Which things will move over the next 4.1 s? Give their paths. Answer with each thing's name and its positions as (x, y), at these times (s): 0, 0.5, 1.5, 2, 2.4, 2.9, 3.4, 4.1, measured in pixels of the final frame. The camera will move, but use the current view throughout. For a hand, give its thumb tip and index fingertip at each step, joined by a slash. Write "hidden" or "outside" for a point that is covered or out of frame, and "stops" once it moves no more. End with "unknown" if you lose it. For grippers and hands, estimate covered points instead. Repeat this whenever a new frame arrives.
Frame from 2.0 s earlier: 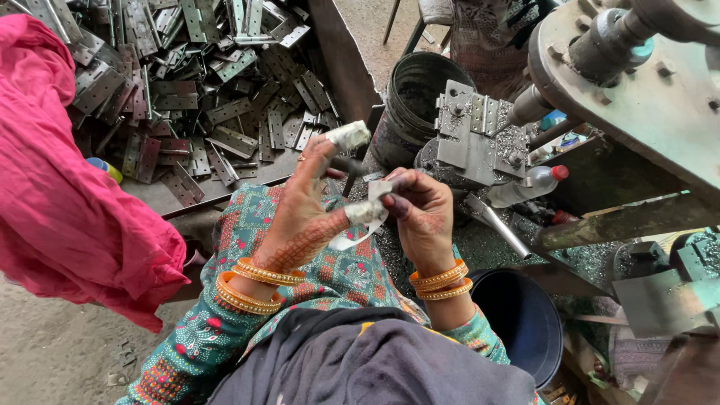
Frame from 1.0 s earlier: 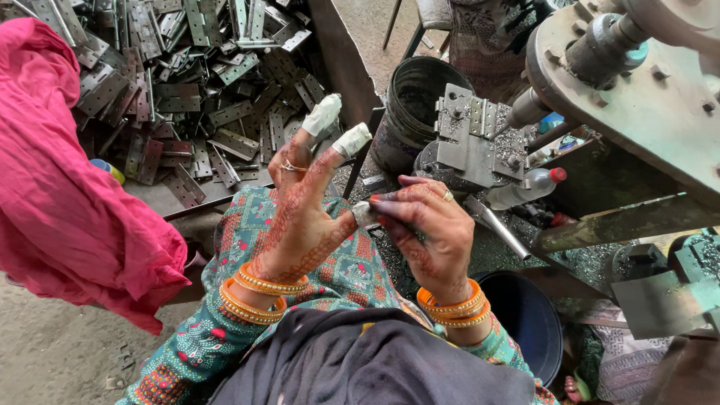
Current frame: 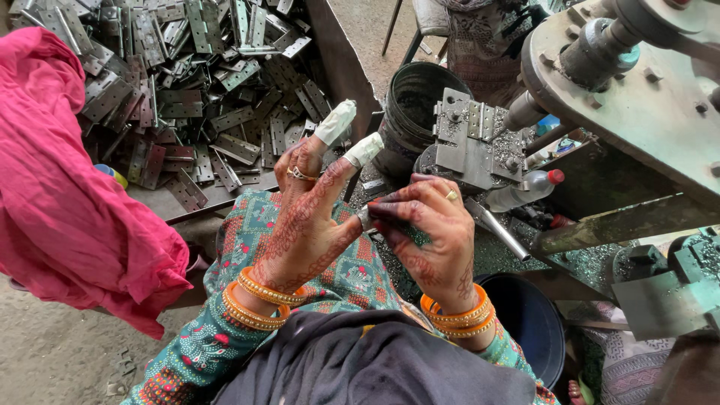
strip of white tape: (367, 220) (367, 217) (371, 223) (345, 183) (345, 218) (346, 222) (341, 232) (323, 244)
left hand: (371, 216)/(365, 151) (379, 200)/(362, 182) (339, 207)/(338, 165) (341, 223)/(334, 143) (336, 217)/(331, 140) (336, 220)/(318, 206) (352, 207)/(319, 181) (337, 208)/(309, 184)
right hand: (379, 226)/(377, 204) (366, 218)/(381, 186) (391, 230)/(378, 232) (379, 196)/(395, 139) (349, 209)/(351, 193) (342, 254)/(356, 243) (377, 215)/(383, 187) (369, 207)/(356, 188)

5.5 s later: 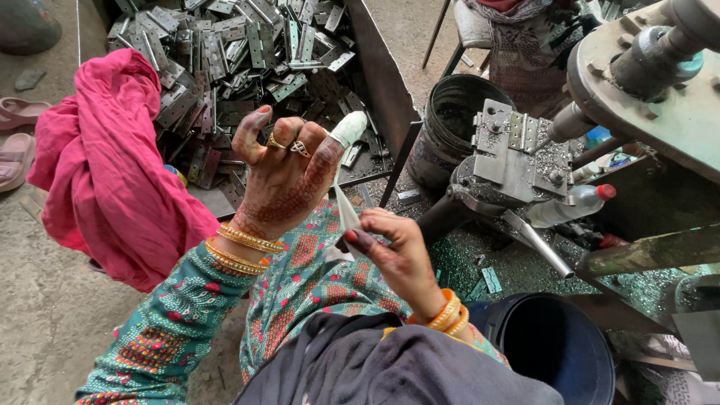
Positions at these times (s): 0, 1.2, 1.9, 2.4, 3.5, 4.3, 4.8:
strip of white tape: (347, 211) (376, 193) (361, 219) (360, 227) (362, 255) (360, 215) (326, 197)
left hand: (330, 146)/(338, 138) (367, 241)/(342, 134) (343, 174)/(300, 107) (342, 183)/(335, 136) (336, 213)/(331, 218) (338, 190)/(315, 181) (326, 190)/(301, 190)
right hand: (343, 236)/(344, 239) (384, 184)/(376, 152) (370, 239)/(357, 248) (376, 256)/(361, 259) (353, 239)/(345, 249) (422, 175)/(349, 189) (333, 208)/(345, 199)

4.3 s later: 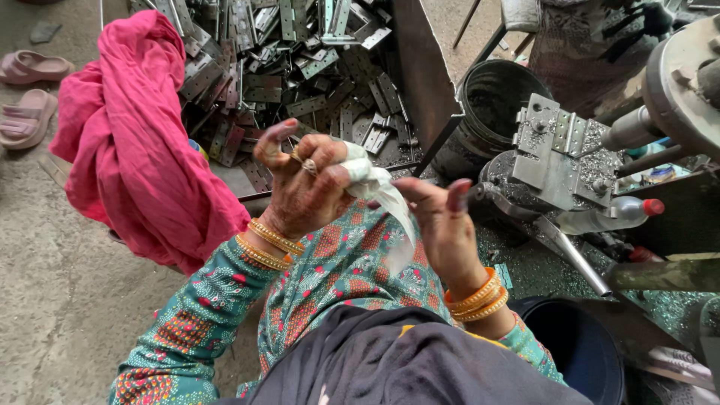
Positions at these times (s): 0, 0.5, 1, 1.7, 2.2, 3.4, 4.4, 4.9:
strip of white tape: (397, 214) (364, 193) (381, 190) (392, 176) (394, 210) (396, 194) (394, 190) (372, 197)
left hand: (375, 185)/(354, 174) (365, 185)/(341, 185) (264, 131)/(277, 91) (257, 160)/(346, 130) (252, 165)/(327, 123) (293, 183)/(367, 198) (302, 190)/(344, 154) (369, 213)/(369, 180)
right hand: (470, 178)/(387, 185) (370, 205)/(383, 196) (370, 180)/(383, 173) (398, 174)/(410, 175) (401, 197)/(406, 172) (406, 178)/(421, 178) (414, 172)/(424, 173) (387, 198)/(401, 196)

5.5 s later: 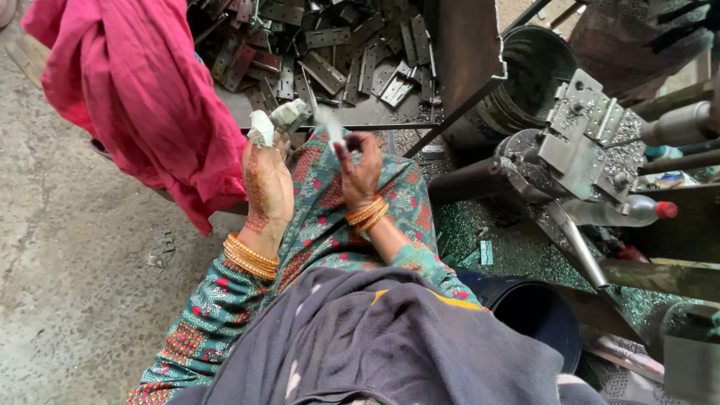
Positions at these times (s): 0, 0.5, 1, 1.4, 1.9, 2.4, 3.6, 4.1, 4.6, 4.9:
strip of white tape: (332, 127) (333, 152) (317, 143) stops
left hand: (262, 128)/(279, 112) (258, 134)/(272, 118) (334, 158)/(323, 112) (374, 199)/(413, 181) (371, 186)/(415, 153) (383, 167)/(351, 103) (364, 201)/(385, 143) (355, 199)/(342, 148) (368, 197)/(345, 166) (370, 184)/(349, 153)
right hand: (333, 140)/(345, 140) (321, 186)/(330, 158) (338, 174)/(345, 130) (342, 186)/(343, 149) (344, 197)/(342, 156) (400, 171)/(390, 158) (354, 219)/(360, 203) (359, 232)/(360, 196) (335, 274)/(310, 246) (334, 282)/(316, 263)

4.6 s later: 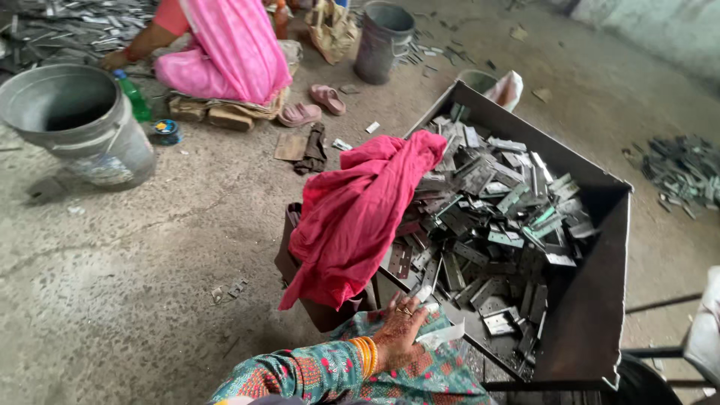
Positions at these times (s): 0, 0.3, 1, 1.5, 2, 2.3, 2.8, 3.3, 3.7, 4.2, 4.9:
left hand: (434, 347)/(428, 309) (440, 338)/(438, 302) (430, 312)/(429, 284) (380, 239)/(401, 241) (373, 225)/(412, 238) (379, 224)/(420, 240) (399, 256)/(432, 255) (434, 347)/(461, 285) (417, 283)/(441, 279) (427, 365)/(434, 332) (396, 279)/(417, 289)
right hand: (408, 380)/(406, 344) (397, 388)/(392, 362) outside outside outside outside (432, 296)/(441, 277) (425, 316)/(438, 320) (441, 312)/(457, 299) (428, 326)/(434, 324) (429, 298)/(446, 287)

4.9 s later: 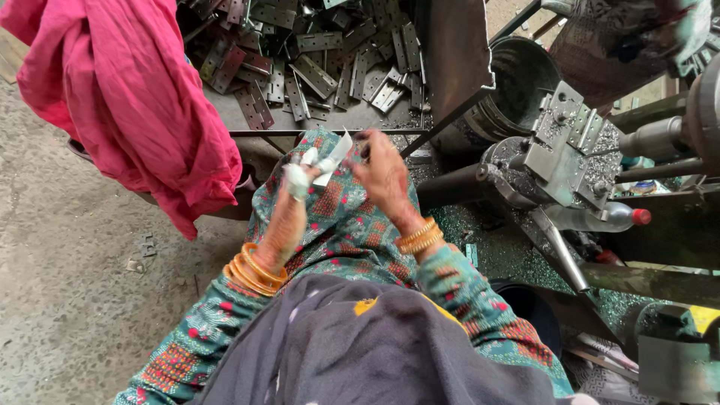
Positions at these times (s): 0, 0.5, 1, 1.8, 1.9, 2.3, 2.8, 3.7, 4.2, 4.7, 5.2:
strip of white tape: (333, 159) (379, 148) (404, 204) (319, 187) (322, 187) (329, 195) (338, 206) (338, 206) (331, 182) (325, 157) (374, 145)
left hand: (294, 180)/(327, 168) (230, 135)/(301, 121) (267, 130)/(343, 115) (202, 141)/(254, 115) (210, 141)/(264, 117) (364, 193)/(358, 121) (347, 201)/(342, 135) (221, 140)/(282, 126) (235, 138)/(296, 124) (227, 137)/(284, 122) (255, 130)/(316, 118)
right hand: (345, 167)/(354, 143) (403, 138)/(403, 136) (398, 202)/(395, 187) (309, 168)/(314, 153) (314, 170)/(325, 124) (356, 179)/(367, 170) (359, 182)/(365, 177) (318, 168)/(332, 155) (322, 167)/(335, 156) (324, 169)/(334, 164) (380, 158)/(381, 145)

